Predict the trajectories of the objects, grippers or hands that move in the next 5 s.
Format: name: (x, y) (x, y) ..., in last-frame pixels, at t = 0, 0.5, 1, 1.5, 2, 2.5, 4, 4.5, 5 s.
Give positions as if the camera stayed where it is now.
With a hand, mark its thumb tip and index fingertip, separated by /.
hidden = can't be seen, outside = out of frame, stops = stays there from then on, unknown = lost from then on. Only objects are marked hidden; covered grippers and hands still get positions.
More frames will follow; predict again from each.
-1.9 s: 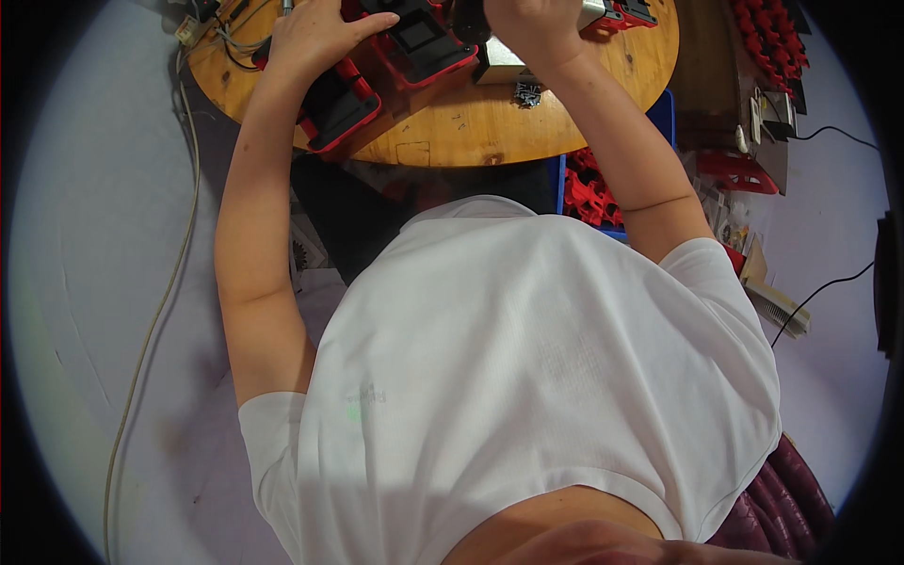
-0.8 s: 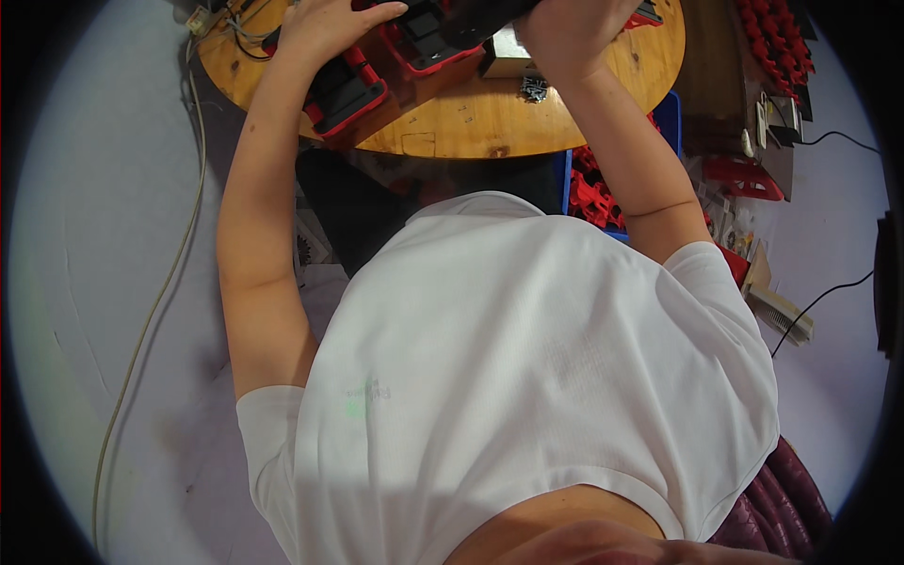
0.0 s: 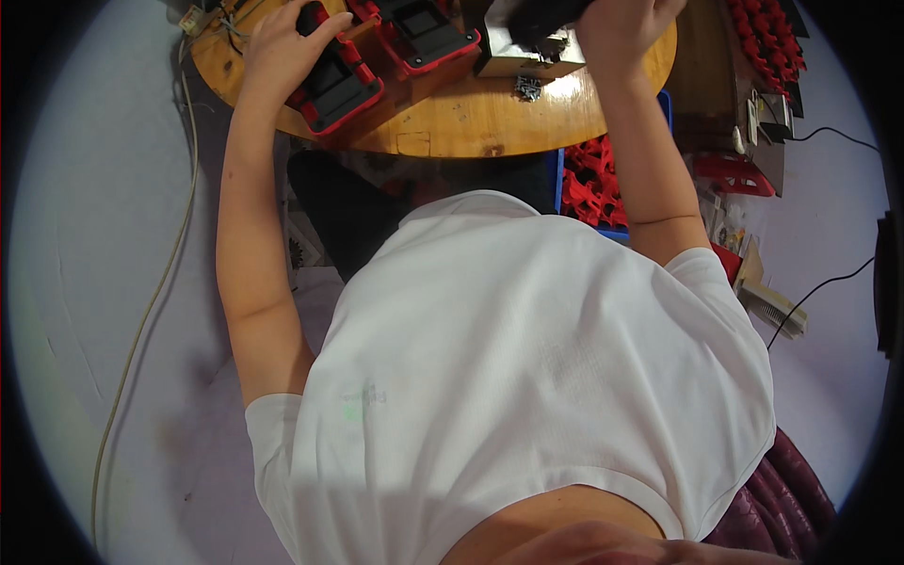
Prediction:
black electric screwdriver: (548, 17) (559, 29) (374, 45) (449, 29) (566, 26) (313, 76) outside (614, 18) (571, 20)
left hand: (334, 21)/outside (321, 19)/(289, 7) (313, 29)/(296, 15) (321, 19)/(295, 7) stops

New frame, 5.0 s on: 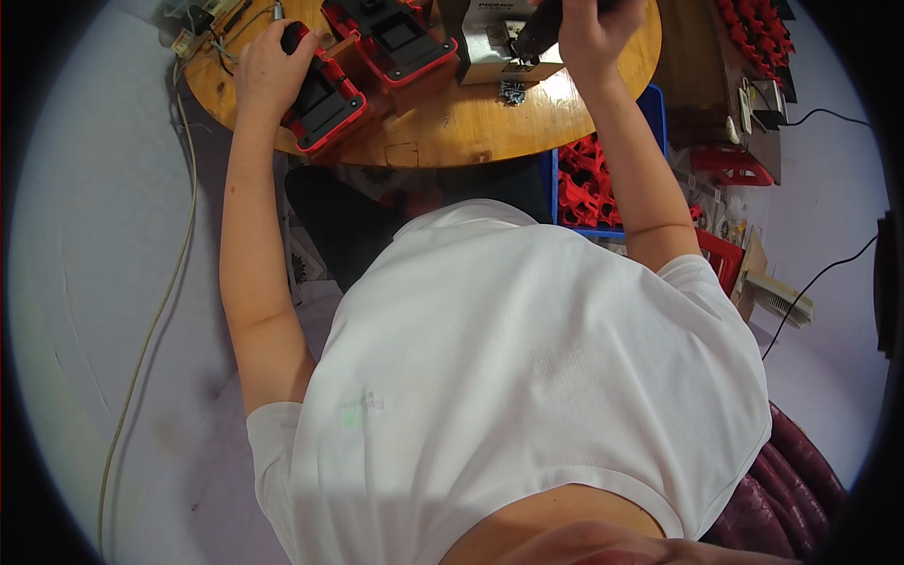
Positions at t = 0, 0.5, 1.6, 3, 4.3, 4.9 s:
black electric screwdriver: (548, 23) (473, 25) (295, 88) (564, 31) outside (542, 7)
red and black plastic housing: (316, 95) (328, 88) (340, 101) (315, 112) (327, 122) (323, 120)
left hand: (318, 32)/(290, 22) (321, 30)/(291, 17) (329, 23)/(301, 23) (313, 48)/(284, 37) (341, 42)/(330, 15) (338, 41)/(326, 14)

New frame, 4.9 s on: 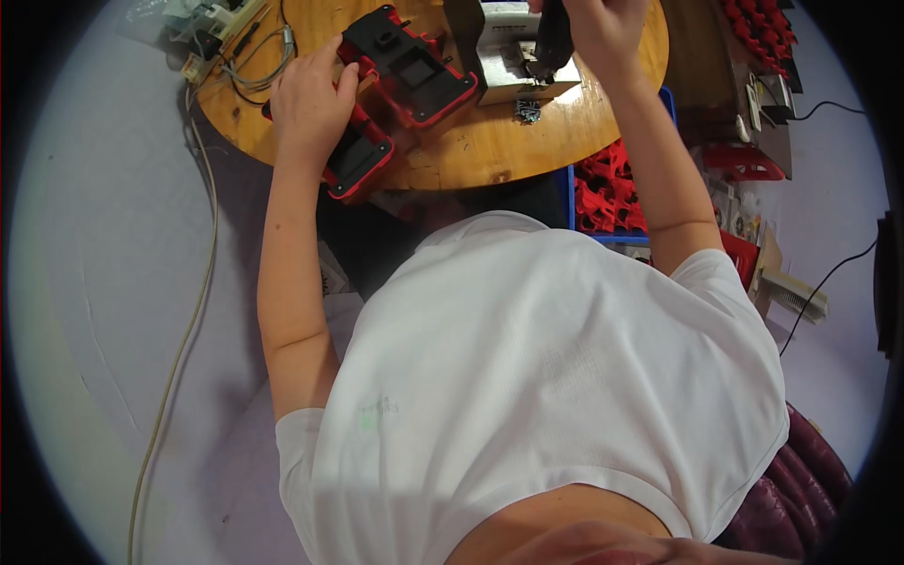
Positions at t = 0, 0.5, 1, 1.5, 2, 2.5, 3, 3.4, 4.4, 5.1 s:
black electric screwdriver: (555, 31) (536, 31) (337, 19) (336, 28) (559, 40) (451, 35) (293, 51) (286, 54) (524, 38) (235, 80)
red and black plastic housing: (343, 144) (337, 134) (356, 137) (355, 134) (344, 131) (347, 134) (364, 134) (361, 136) (338, 131) (356, 120)
left hand: (353, 65)/(338, 37) (333, 70)/(295, 48) (350, 69)/(309, 52) (350, 69)/(311, 53) (341, 69)/(308, 56) (340, 74)/(307, 61) (355, 71)/(309, 59) (352, 71)/(309, 58) (338, 78)/(287, 52) (355, 94)/(285, 87)
right hand: outside outside outside outside outside outside outside outside outside (184, 9)/outside

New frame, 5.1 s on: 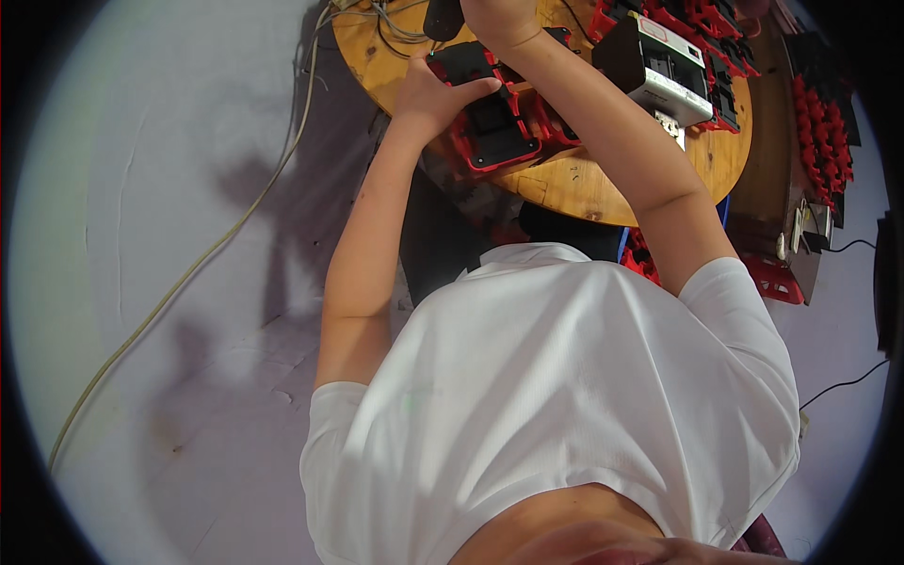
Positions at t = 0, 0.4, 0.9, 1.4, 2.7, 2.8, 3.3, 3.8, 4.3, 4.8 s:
black electric screwdriver: (444, 17) (424, 25) (627, 43) (707, 149) (528, 53) (524, 54) (514, 56) (597, 106) (719, 142) (715, 149)
red and black plastic housing: (483, 113) (485, 116) (469, 121) (467, 124) hidden hidden hidden hidden hidden hidden
red and black plastic housing: (554, 113) (554, 113) (564, 93) (551, 76) hidden hidden hidden hidden hidden hidden
red and black plastic housing: hidden hidden hidden hidden (724, 95) (724, 95) (720, 93) hidden (496, 55) (461, 79)
red and black plastic housing: hidden hidden hidden hidden (751, 115) (751, 115) (741, 130) hidden (596, 80) (581, 86)
left hand: (502, 90)/(426, 53) (501, 94)/(431, 59) (555, 70)/(511, 14) outside/(505, 9) (742, 176)/(751, 136) (715, 140)/(719, 102) (700, 122)/(711, 106) unknown
right hand: outside outside outside (754, 93)/(720, 63) (525, 131)/(522, 104) (520, 124)/(518, 103) (514, 127)/(512, 102) (580, 110)/(578, 86) (765, 99)/(737, 69) (771, 109)/(758, 85)

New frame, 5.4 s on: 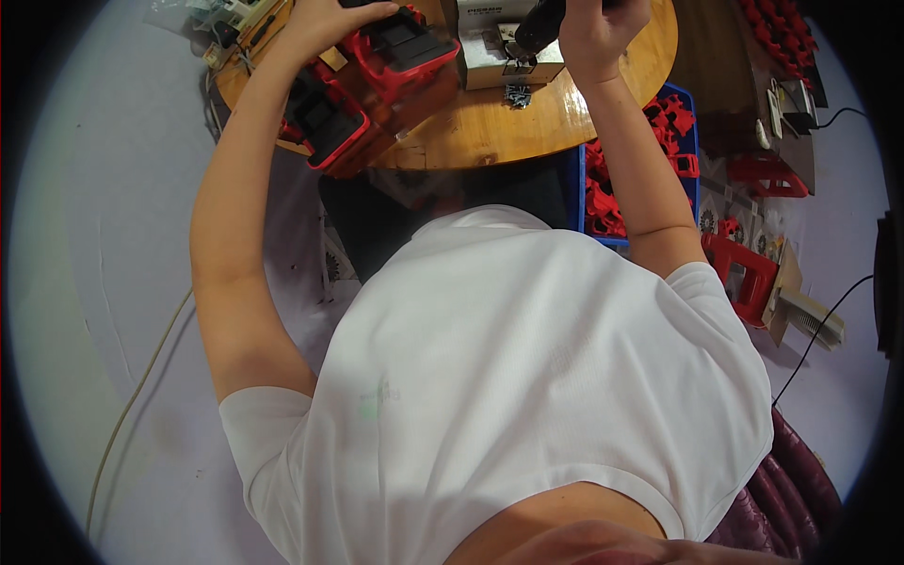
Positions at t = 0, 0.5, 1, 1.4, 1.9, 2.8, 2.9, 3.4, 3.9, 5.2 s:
black electric screwdriver: (544, 24) (542, 29) (500, 24) (442, 24) (415, 33) (484, 33) (435, 41) (360, 67) (515, 22) hidden
red and black plastic housing: (321, 116) (321, 116) (331, 116) (327, 122) (327, 122) (327, 122) (327, 122) (327, 122) (336, 114) (340, 120)
red and black plastic housing: (403, 40) (397, 53) (396, 46) (408, 52) (411, 58) (401, 54) (402, 54) (385, 76) (375, 65) (375, 65)
left hand: outside (375, 36)/outside (334, 48)/(299, 30) (392, 43)/(346, 6) (393, 47)/(356, 6) (361, 42)/(341, 16) (375, 35)/(353, 16) (371, 33)/(366, 12) (327, 53)/(306, 42) (332, 48)/(315, 43)
right hand: outside outside outside outside outside outside outside (326, 25)/outside outside (246, 108)/(235, 24)

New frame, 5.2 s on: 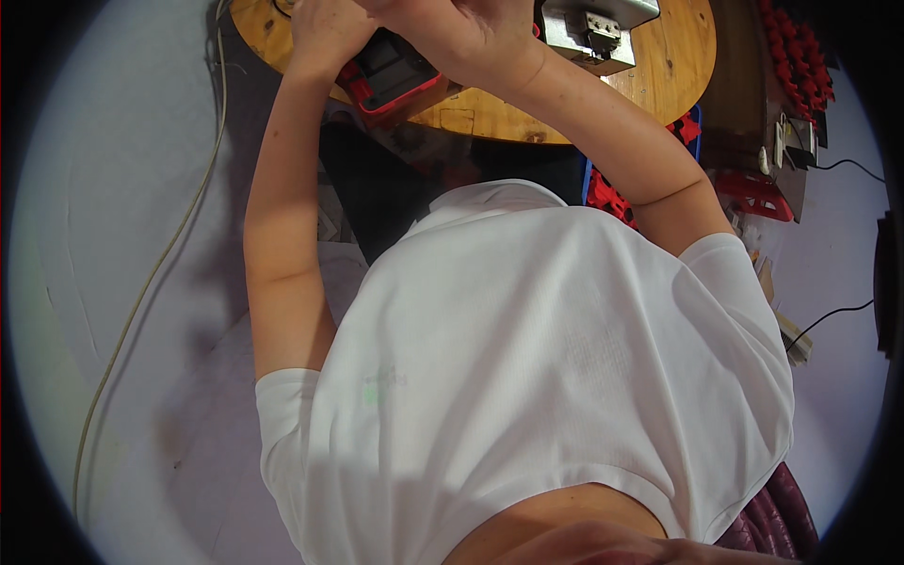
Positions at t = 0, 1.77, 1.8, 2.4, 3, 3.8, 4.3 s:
black electric screwdriver: hidden (307, 40) (306, 38) (640, 28) outside outside outside
right hand: (348, 0)/outside (245, 110)/outside (237, 112)/outside outside outside unknown

